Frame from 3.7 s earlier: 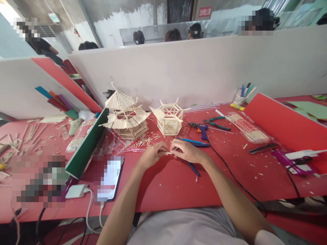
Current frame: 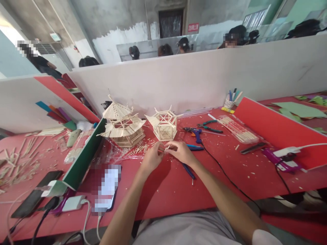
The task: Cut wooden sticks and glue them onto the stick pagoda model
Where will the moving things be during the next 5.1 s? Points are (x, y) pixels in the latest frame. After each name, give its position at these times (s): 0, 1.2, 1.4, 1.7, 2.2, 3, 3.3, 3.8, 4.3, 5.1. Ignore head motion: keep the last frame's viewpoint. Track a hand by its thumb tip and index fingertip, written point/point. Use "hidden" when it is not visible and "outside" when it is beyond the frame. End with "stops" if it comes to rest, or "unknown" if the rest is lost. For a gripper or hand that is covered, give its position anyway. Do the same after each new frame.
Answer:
small bunch of short wooden sticks: (166, 149) (170, 145) (171, 143) (170, 143) (167, 146) (168, 147) (168, 148) (166, 149) stops
left hand: (165, 152)/(165, 148) (160, 157)/(160, 155) (165, 152)/(165, 150) (167, 149)/(169, 149) (161, 146)/(162, 149) (166, 150)/(168, 149) (167, 149)/(167, 146) (165, 151)/(165, 149) stops
right hand: (165, 151)/(164, 147) (169, 146)/(170, 141) (169, 144)/(172, 140) (167, 144)/(171, 142) (167, 145)/(170, 144) (168, 147)/(170, 143) (167, 147)/(169, 145) stops

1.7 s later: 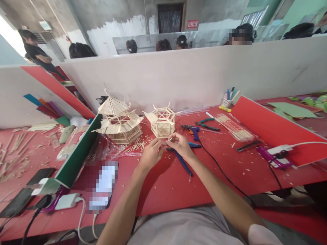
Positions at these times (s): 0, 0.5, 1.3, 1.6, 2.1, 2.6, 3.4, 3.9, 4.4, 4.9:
blue-handled cutting pliers: (180, 157) (180, 157) (180, 157) (180, 157) (180, 157) (180, 157) (180, 157) (180, 157) (175, 152) (163, 153)
small bunch of short wooden sticks: (168, 141) (164, 143) (166, 144) (165, 145) (164, 146) (164, 146) (163, 146) (157, 144) stops
left hand: (165, 146)/(167, 146) (159, 144)/(160, 147) (164, 148)/(166, 147) (165, 146)/(164, 144) (163, 148)/(163, 147) (162, 149)/(163, 148) (163, 148)/(162, 147) (158, 146)/(157, 144) (157, 145)/(156, 143) (155, 145)/(155, 141)
right hand: (165, 141)/(169, 139) (165, 143)/(168, 142) (166, 144)/(168, 141) (165, 144)/(167, 142) (165, 145)/(165, 144) (164, 146)/(164, 143) (165, 145)/(165, 143) (174, 149)/(175, 141) (177, 152)/(179, 145) (166, 149)/(167, 151)

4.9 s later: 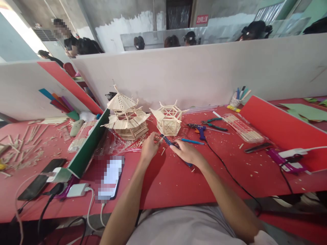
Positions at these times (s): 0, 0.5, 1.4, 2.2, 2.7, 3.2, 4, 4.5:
small bunch of short wooden sticks: (160, 140) (160, 140) (159, 139) (157, 139) (156, 139) (162, 144) stops
left hand: (160, 142)/(160, 137) (159, 142)/(159, 137) (158, 142)/(159, 137) (156, 141)/(158, 138) (158, 140)/(160, 137) (165, 146)/(167, 139) (165, 148)/(168, 142) (165, 148)/(167, 143)
right hand: (171, 146)/(173, 148) (170, 146)/(171, 149) (168, 147)/(167, 149) (173, 145)/(171, 148) (177, 144)/(172, 141) (174, 148)/(171, 148) (173, 149)/(174, 150) (173, 149)/(175, 150)

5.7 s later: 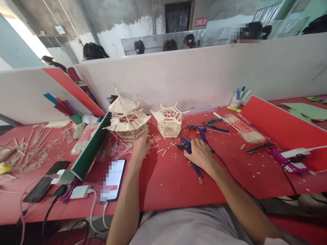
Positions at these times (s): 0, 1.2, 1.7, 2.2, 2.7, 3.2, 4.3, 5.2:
blue-handled cutting pliers: (189, 151) (192, 160) stops
small bunch of short wooden sticks: (162, 151) (167, 153) (168, 151) (168, 149) stops
left hand: (151, 142)/(152, 137) (163, 154)/(165, 155) (164, 153)/(167, 154) (168, 149)/(170, 148) (168, 149)/(171, 143) (168, 150)/(171, 142) (168, 151)/(173, 142) (175, 147)/(171, 143)
right hand: (186, 149)/(192, 145) (169, 153)/(167, 152) (171, 151)/(168, 151) (170, 148)/(168, 147) (171, 149)/(169, 147) (172, 148)/(167, 147) (171, 149)/(169, 148) (171, 144)/(171, 143)

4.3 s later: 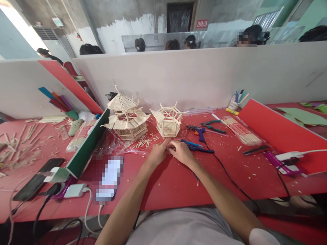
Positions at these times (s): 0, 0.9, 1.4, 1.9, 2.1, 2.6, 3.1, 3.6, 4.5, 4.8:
left hand: (167, 151)/(171, 142) (174, 147)/(170, 143) (173, 149)/(171, 141) (174, 152)/(175, 142) stops
right hand: (170, 148)/(168, 148) (170, 144)/(170, 143) (170, 143)/(170, 143) (172, 144)/(175, 138) (171, 144)/(174, 138) stops

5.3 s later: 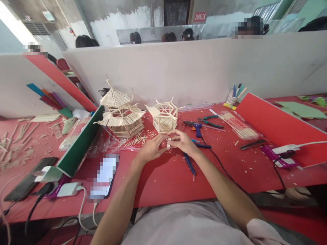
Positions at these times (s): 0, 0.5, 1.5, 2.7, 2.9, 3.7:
small bunch of short wooden sticks: (169, 143) (169, 141) (161, 143) (161, 150) (162, 152) (162, 152)
left hand: (167, 147)/(170, 138) (167, 142)/(167, 134) (160, 144)/(159, 145) (160, 152)/(162, 150) (162, 155)/(165, 151) (150, 143)/(156, 142)
right hand: (167, 142)/(168, 135) (167, 141)/(169, 134) (162, 147)/(162, 144) (176, 137)/(173, 134) (176, 138)/(175, 133) (179, 151)/(171, 140)

